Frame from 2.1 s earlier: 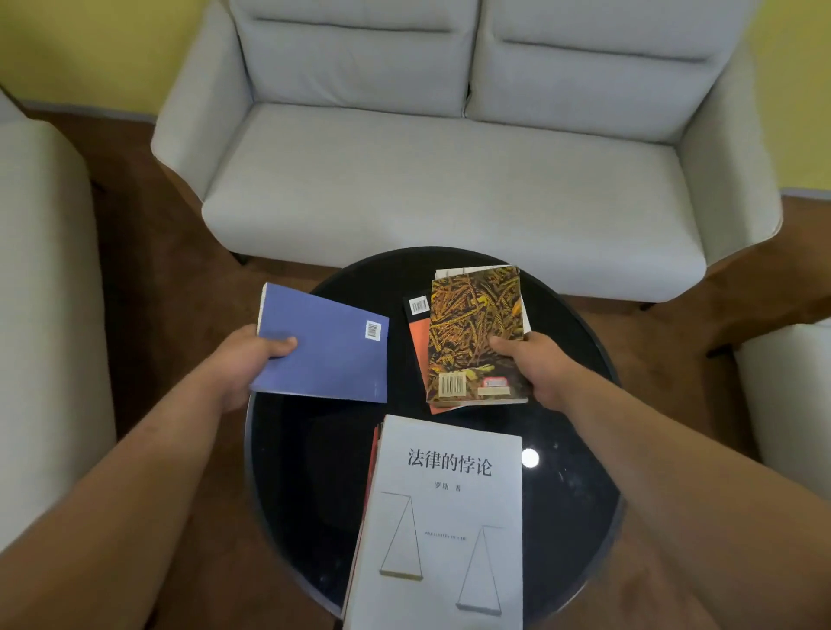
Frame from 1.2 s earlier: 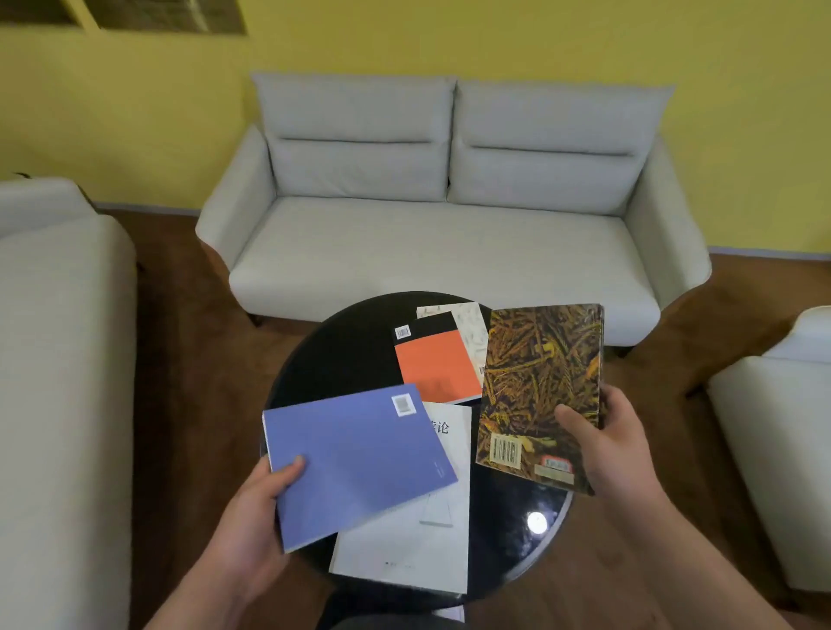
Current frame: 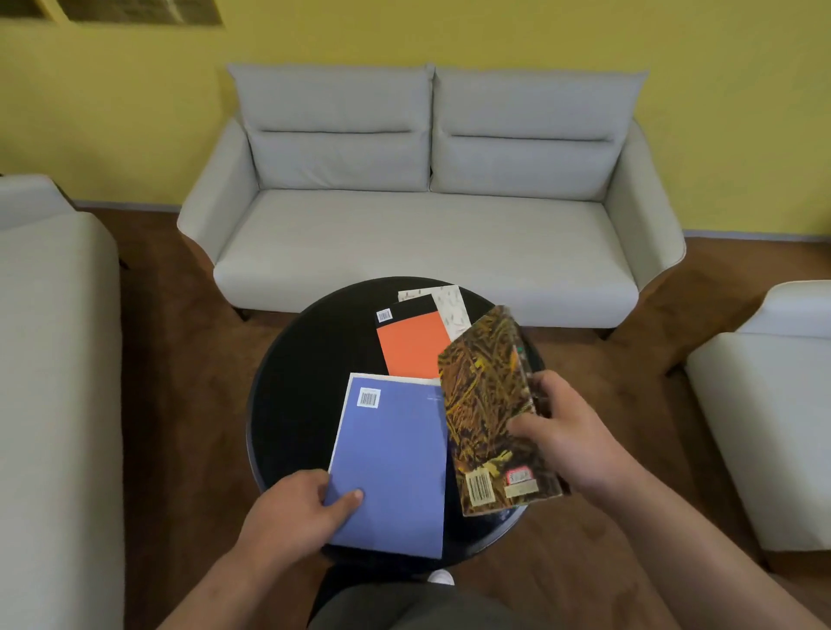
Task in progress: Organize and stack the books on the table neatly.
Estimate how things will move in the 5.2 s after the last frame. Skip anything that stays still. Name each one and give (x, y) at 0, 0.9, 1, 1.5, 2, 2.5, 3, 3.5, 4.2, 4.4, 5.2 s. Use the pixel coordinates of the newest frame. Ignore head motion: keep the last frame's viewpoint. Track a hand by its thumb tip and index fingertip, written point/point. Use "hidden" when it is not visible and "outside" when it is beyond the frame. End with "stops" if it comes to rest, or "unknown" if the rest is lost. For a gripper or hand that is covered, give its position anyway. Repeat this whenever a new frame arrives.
blue book: (390, 465) (350, 469) (329, 497) (357, 489) (334, 520) (355, 410) (340, 475) (347, 415) (348, 407) (349, 390) hidden
dark book with golden twig pattern: (496, 413) (414, 442) (398, 452) (438, 458) (394, 475) (411, 458) (418, 458) (408, 452) (411, 460) (406, 459) (394, 483)
left hand: (361, 483)/(338, 500) (343, 449)/(350, 444) (333, 437)/(356, 439) (354, 445)/(349, 406) (351, 406)/(357, 395) (350, 433)/(361, 423) (347, 424)/(366, 410) (347, 427)/(357, 402) (355, 429)/(351, 396) (345, 426)/(350, 402) (357, 427)/(353, 411)
right hand: (507, 419)/(511, 394) (360, 445)/(389, 399) (377, 445)/(396, 408) (455, 440)/(448, 399) (399, 417)/(377, 368) (436, 443)/(439, 434) (438, 438)/(438, 434) (434, 427)/(438, 419) (425, 432)/(428, 417) (409, 439)/(428, 418) (422, 445)/(435, 417)

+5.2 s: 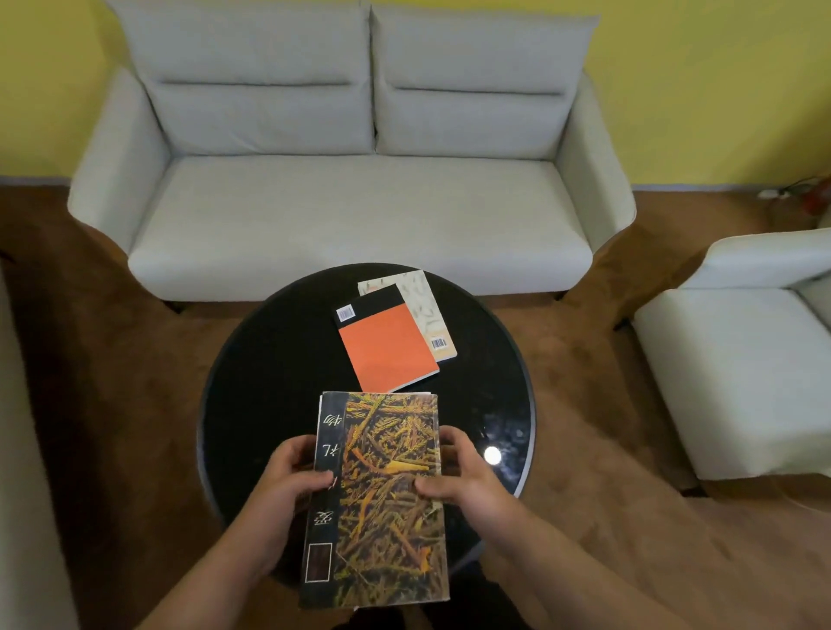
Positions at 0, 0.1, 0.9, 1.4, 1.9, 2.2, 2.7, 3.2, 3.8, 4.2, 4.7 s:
dark book with golden twig pattern: (377, 496) (385, 528) (385, 528) (385, 528) (385, 528) (385, 528) (385, 528) (385, 528) (385, 528) (385, 528) hidden
orange and black book: (384, 340) (384, 340) (394, 335) (401, 273) (385, 436) (355, 457) (329, 480) (285, 492) (309, 580) hidden hidden
white leaf-patterned book with peach band: (423, 313) (423, 313) (422, 299) (466, 256) (470, 405) (470, 450) (459, 481) (398, 455) (390, 489) (393, 485) (377, 491)
left hand: (337, 470)/(329, 446) (309, 423)/(321, 419) (379, 360)/(378, 355) (372, 289)/(369, 282) (341, 452)/(344, 428) (311, 469)/(293, 402) (288, 447)/(297, 453) (342, 484)/(383, 493) (336, 458)/(349, 464) (348, 464)/(351, 428) (343, 474)/(339, 432)
right hand: (414, 483)/(422, 440) (435, 442)/(426, 441) (435, 336)/(437, 346) (444, 298)/(439, 277) (451, 448)/(449, 413) (473, 480)/(465, 446) (490, 533)/(468, 464) (420, 504)/(391, 472) (435, 475)/(440, 443) (421, 468)/(429, 442) (407, 469)/(419, 435)

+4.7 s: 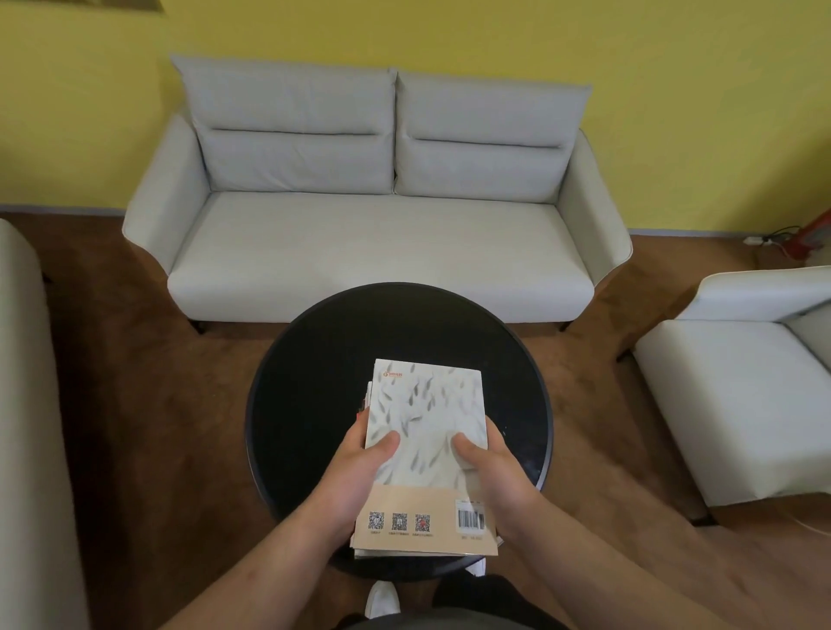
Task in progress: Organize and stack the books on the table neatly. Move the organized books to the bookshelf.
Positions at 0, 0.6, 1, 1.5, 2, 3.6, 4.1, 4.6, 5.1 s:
white leaf-patterned book with peach band: (425, 457) (430, 459) (457, 457) (462, 450) (461, 450) outside hidden hidden hidden
left hand: (400, 436)/(392, 406) (388, 450)/(388, 443) (421, 446)/(415, 440) (431, 418)/(416, 432) (438, 406)/(422, 421) unknown
right hand: (452, 437)/(459, 412) (453, 448)/(449, 436) (475, 447)/(461, 444) (489, 424)/(472, 439) (489, 420)/(469, 432) unknown

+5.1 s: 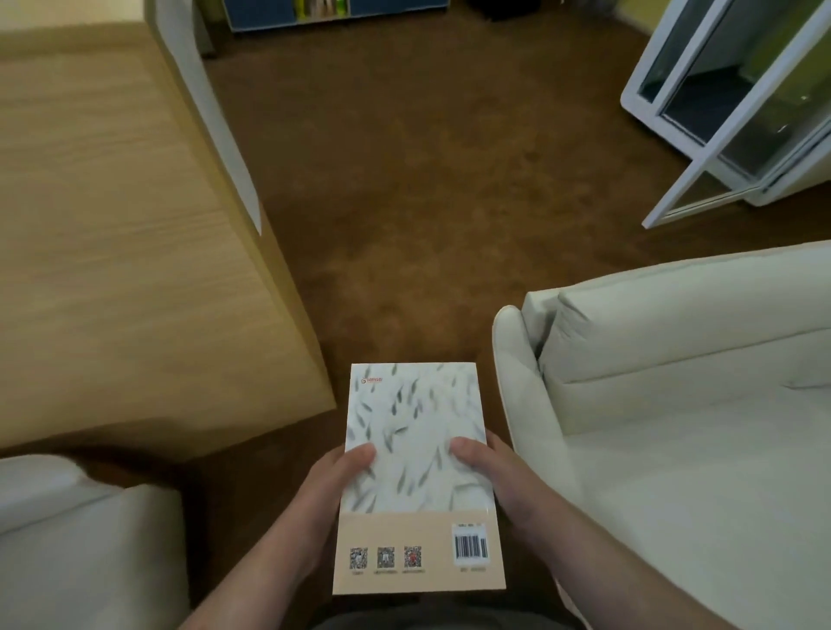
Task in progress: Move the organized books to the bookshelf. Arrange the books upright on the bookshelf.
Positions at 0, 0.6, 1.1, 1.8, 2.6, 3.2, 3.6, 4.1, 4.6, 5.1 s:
white leaf-patterned book with peach band: (417, 474) (461, 249) (432, 144) (334, 68) (213, 66) (80, 83) outside (8, 160) (41, 200) (29, 164)
left hand: (376, 451)/(388, 449) (431, 213)/(445, 235) (396, 114)/(424, 128) (294, 55)/(321, 62) (177, 78)/(196, 66) (54, 85)/(63, 107) outside/(19, 176) outside/(36, 164) (51, 163)/(43, 170) (36, 133)/(44, 167)
right hand: (448, 447)/(440, 425) (484, 232)/(481, 232) (446, 127)/(449, 140) (342, 49)/(339, 66) (203, 45)/(190, 63) (45, 63)/(31, 91) outside outside outside/(29, 234) (5, 163)/outside

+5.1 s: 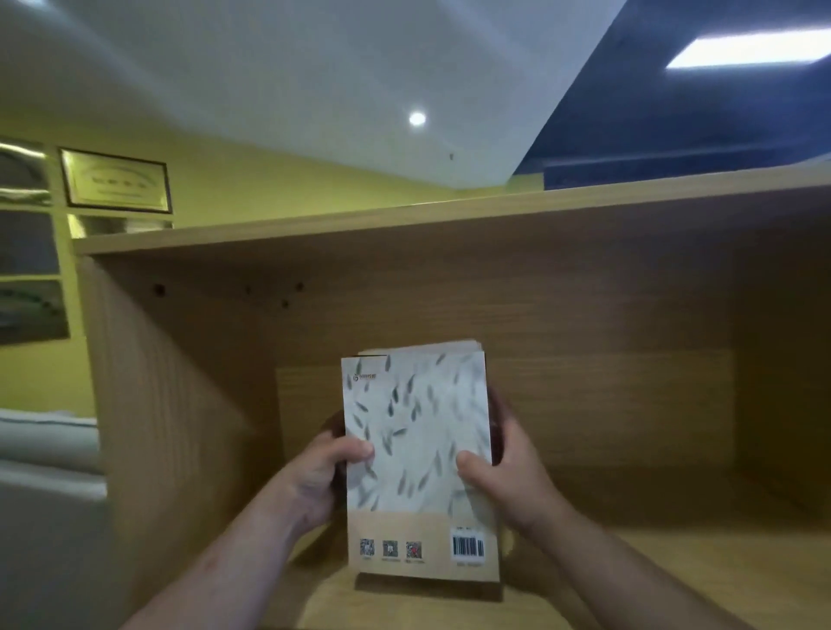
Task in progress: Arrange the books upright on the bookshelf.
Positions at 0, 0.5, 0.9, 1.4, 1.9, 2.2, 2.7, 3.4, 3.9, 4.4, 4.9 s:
blue book: hidden hidden (422, 456) (344, 461) (283, 446) (273, 441) (266, 420) (266, 421) (266, 421) (269, 449) (269, 449)
dark book with golden twig pattern: (416, 551) (414, 502) (413, 469) (329, 463) (272, 447) (263, 434) (257, 417) (256, 424) (259, 425) (260, 446) (260, 446)
orange and black book: hidden (469, 461) (398, 481) (312, 468) (258, 449) (249, 431) (243, 418) (242, 422) (243, 420) (245, 449) (245, 449)
white leaf-patterned book with peach band: (419, 465) (409, 471) (366, 461) (292, 455) (240, 435) (230, 412) (228, 414) (228, 413) (227, 417) (229, 447) (229, 447)
white book with scales drawing: hidden (436, 367) (437, 450) (360, 462) (296, 443) (286, 439) (281, 434) (279, 429) (280, 432) (282, 444) (282, 444)
white paperback book: (435, 346) (481, 433) (453, 450) (383, 451) (319, 433) (312, 428) (308, 423) (308, 424) (307, 423) (310, 434) (310, 434)
left hand: (387, 462)/(392, 434) (367, 472)/(352, 464) (450, 537)/(363, 460) (343, 508)/(317, 456) (278, 480)/(255, 441) (272, 469)/(236, 407) (299, 480)/(264, 416) (277, 477)/(285, 430) (271, 486)/(280, 425) (254, 562)/(263, 525) outside
right hand: (446, 462)/(471, 380) (458, 442)/(490, 392) (437, 483)/(437, 468) (357, 519)/(385, 455) (293, 488)/(324, 436) (292, 487)/(323, 429) (278, 501)/(320, 417) (289, 507)/(323, 418) (291, 508)/(315, 426) (323, 519)/(340, 470) outside/(307, 622)

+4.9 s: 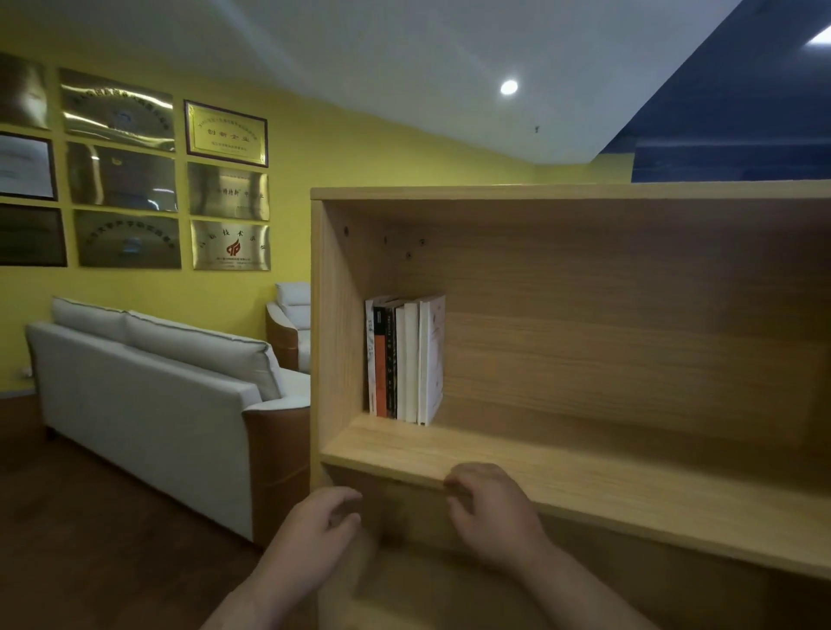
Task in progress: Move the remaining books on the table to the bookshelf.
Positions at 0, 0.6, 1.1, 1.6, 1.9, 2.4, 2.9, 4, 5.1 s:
left hand: (359, 514)/(368, 493) outside outside outside outside outside (181, 405)/(184, 417) (376, 345)/(377, 352) (437, 325)/(437, 330)
right hand: (449, 492)/(439, 475) outside outside outside (152, 601)/(146, 626) (211, 491)/(212, 500) (294, 448)/(289, 439) (419, 360)/(421, 368) (488, 335)/(489, 340)

